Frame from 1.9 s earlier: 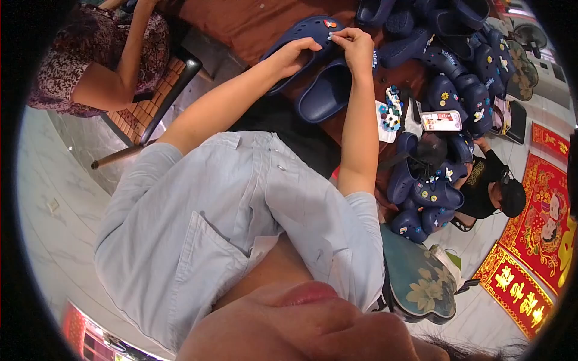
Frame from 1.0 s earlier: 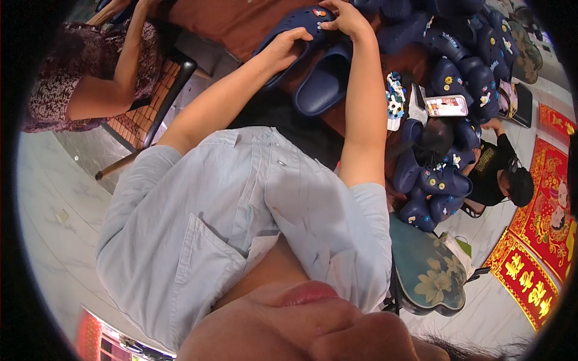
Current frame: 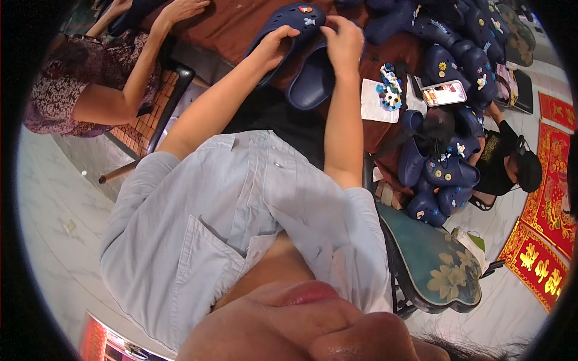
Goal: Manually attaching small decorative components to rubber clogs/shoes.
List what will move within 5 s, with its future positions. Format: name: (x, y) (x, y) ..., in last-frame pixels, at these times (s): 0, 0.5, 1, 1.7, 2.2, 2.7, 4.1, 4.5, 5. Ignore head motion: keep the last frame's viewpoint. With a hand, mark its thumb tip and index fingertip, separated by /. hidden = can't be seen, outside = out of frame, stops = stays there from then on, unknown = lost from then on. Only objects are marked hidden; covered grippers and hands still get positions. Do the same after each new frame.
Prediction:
navy clog with small charms: (278, 38) (277, 39) (276, 40) (273, 45) (273, 48) (271, 48) (270, 46) (279, 39) (284, 34)
small pale rabbit charm: (309, 22) (309, 22) (310, 21) hidden hidden hidden hidden (312, 24) (326, 25)
blue flower charm: hidden hidden (392, 63) (283, 12) (279, 18) (280, 20) (279, 19) (281, 18) (294, 11)
left hand: (296, 32)/(306, 32) (296, 33)/(304, 29) (297, 35)/(304, 28) (300, 38)/(305, 31) (300, 38)/(305, 32) (300, 37)/(306, 31) (296, 34)/(294, 31) (298, 33)/(292, 30) (307, 38)/(306, 33)
right hand: (323, 29)/(330, 20) (389, 69)/(394, 65) (392, 64)/(395, 59) (289, 13)/(290, 5) (290, 14)/(284, 11) (292, 26)/(279, 15) (296, 23)/(285, 12) (353, 63)/(352, 54) (384, 110)/(390, 103)

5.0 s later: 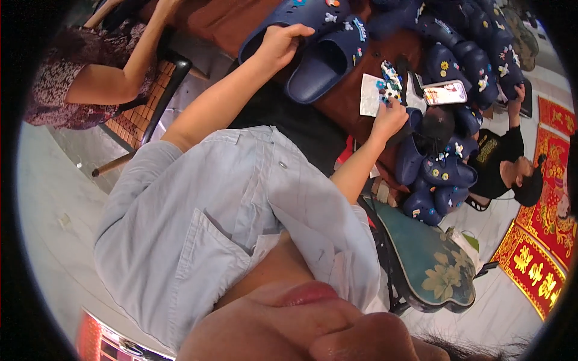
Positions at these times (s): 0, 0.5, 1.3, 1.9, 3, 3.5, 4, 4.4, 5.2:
navy clog with small charms: (287, 25) (281, 19) (277, 19) (275, 19) (281, 17) (277, 21) (281, 21) (277, 22) (280, 28)
small pale rabbit charm: (331, 17) (324, 10) (316, 8) stops
blue flower charm: (298, 2) outside outside outside outside stops
small blue-gray charm: hidden (377, 65) (306, 21) (303, 21) (307, 20) (306, 21) (306, 27) (309, 19) (309, 20)
small dark round charm: hidden hidden hidden hidden hidden (388, 101) (389, 99) (386, 87) (340, 31)
left hand: (310, 30)/(309, 24) (297, 18)/(296, 18) (288, 13)/(290, 15) (285, 14)/(291, 13) (295, 10)/(294, 13) (292, 14)/(292, 13) (289, 21)/(293, 19) (292, 3)/(300, 7) (347, 52)/(346, 46)
right hand: (384, 106)/(391, 99) (376, 70)/(379, 65) (306, 22)/(310, 18) (302, 22)/(310, 23) (326, 25)/(334, 28) (382, 102)/(388, 99) (386, 100)/(391, 98) (384, 88)/(387, 85) (344, 32)/(344, 29)

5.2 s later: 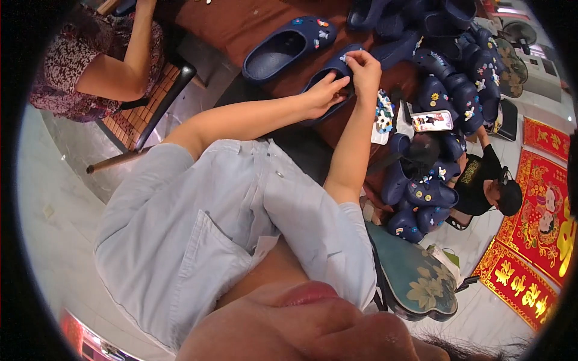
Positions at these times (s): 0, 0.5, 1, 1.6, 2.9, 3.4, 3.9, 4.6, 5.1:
navy clog with small charms: (287, 48) (287, 48) (287, 48) (287, 48) (292, 43) (303, 50) (300, 45) outside hidden
navy clog with lettering charm: (331, 81) (334, 83) (339, 81) (335, 83) (333, 83) (333, 83) (329, 81) outside hidden
left hand: (349, 79)/(348, 73) (340, 68)/(348, 72) (342, 68)/(349, 73) (341, 67)/(349, 71) (306, 64)/(298, 47) (322, 75)/(311, 56) (314, 69)/(307, 58) outside unknown
right hand: (347, 58)/(348, 55) (349, 65)/(345, 59) (348, 67)/(345, 61) (347, 67)/(345, 62) (356, 124)/(356, 117) (348, 120)/(349, 114) (345, 118)/(346, 113) (339, 118)/(340, 113) (333, 121)/(335, 116)

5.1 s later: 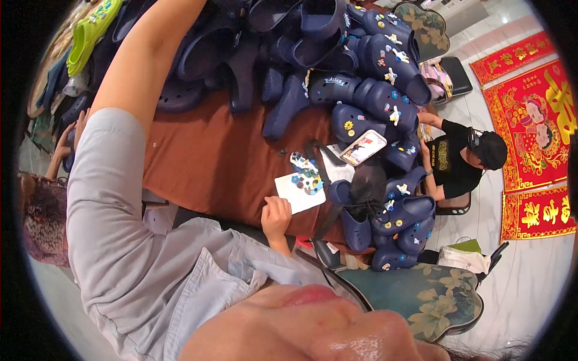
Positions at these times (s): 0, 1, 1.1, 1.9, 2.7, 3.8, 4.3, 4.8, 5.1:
navy clog with white and yellow charms: (286, 106) (286, 106) (286, 106) (286, 106) (289, 108) (205, 184) stops
navy clog with few charms: hidden hidden hidden (272, 79) (272, 79) (272, 79) (277, 80) (271, 133) (252, 174)
left hand: outside outside outside (211, 178)/(213, 169) (212, 181)/(214, 171) (192, 157)/(188, 138) (253, 103)/(271, 81) (245, 106)/(261, 81) (206, 140)/(210, 119)
right hand: (269, 204)/(268, 199) (270, 200)/(269, 195) (270, 199)/(270, 195) (284, 163)/(281, 157) (284, 122)/(307, 109) (259, 131)/(274, 119) (274, 85)/(286, 85) (267, 162)/(282, 158) (251, 217)/(253, 209)

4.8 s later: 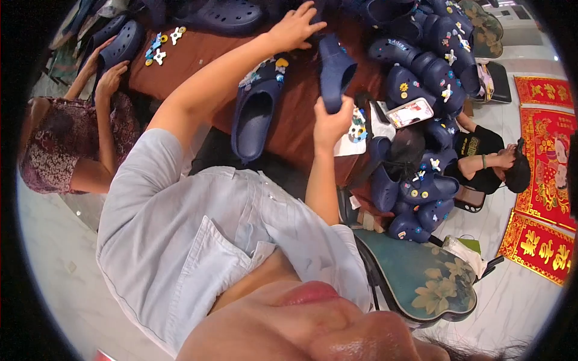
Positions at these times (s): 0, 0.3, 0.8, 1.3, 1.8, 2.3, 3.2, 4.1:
navy clog with white and yellow charms: (258, 106) (258, 106) (260, 99) (262, 97) (263, 96) (255, 91) (257, 90) (250, 99)
navy clog with few charms: (334, 72) (304, 108) (295, 110) (297, 109) (298, 109) (289, 115) stops
white figure charm: hidden (316, 71) (312, 72) (312, 74) (312, 74) (312, 86) (336, 98) hidden
blue flower charm: hidden (304, 79) (295, 83) (298, 82) (298, 81) (294, 87) (297, 86) (294, 82)
left hand: (304, 43)/(328, 24) (262, 65)/(273, 44) (269, 125)/(279, 108) (285, 113)/(293, 103) (285, 115)/(291, 105) (274, 114)/(280, 105) (277, 109)/(283, 105) (285, 99)/(289, 77)
right hand: (320, 101)/(336, 100) (287, 153)/(293, 145) (326, 104)/(333, 107) (323, 97)/(326, 95) (338, 110)/(335, 109) (355, 118)/(359, 121) (344, 95)/(340, 94) (314, 92)/(326, 96)

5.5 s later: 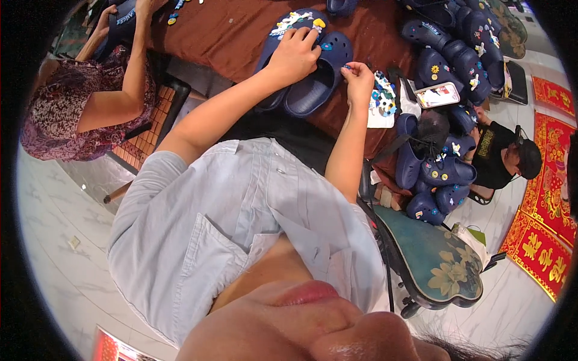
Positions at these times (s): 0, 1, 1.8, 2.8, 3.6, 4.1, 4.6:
left hand: (311, 63)/(319, 49) (313, 61)/(318, 50) (336, 52)/(325, 32) (344, 60)/(339, 54) (300, 8)/(298, 4) (319, 52)/(312, 33) (316, 65)/(316, 44)
right hand: (342, 69)/(346, 66) (374, 83)/(379, 84) (314, 68)/(341, 54) (338, 65)/(356, 57) (386, 99)/(389, 99) (331, 23)/(347, 23) (311, 22)/(324, 16)

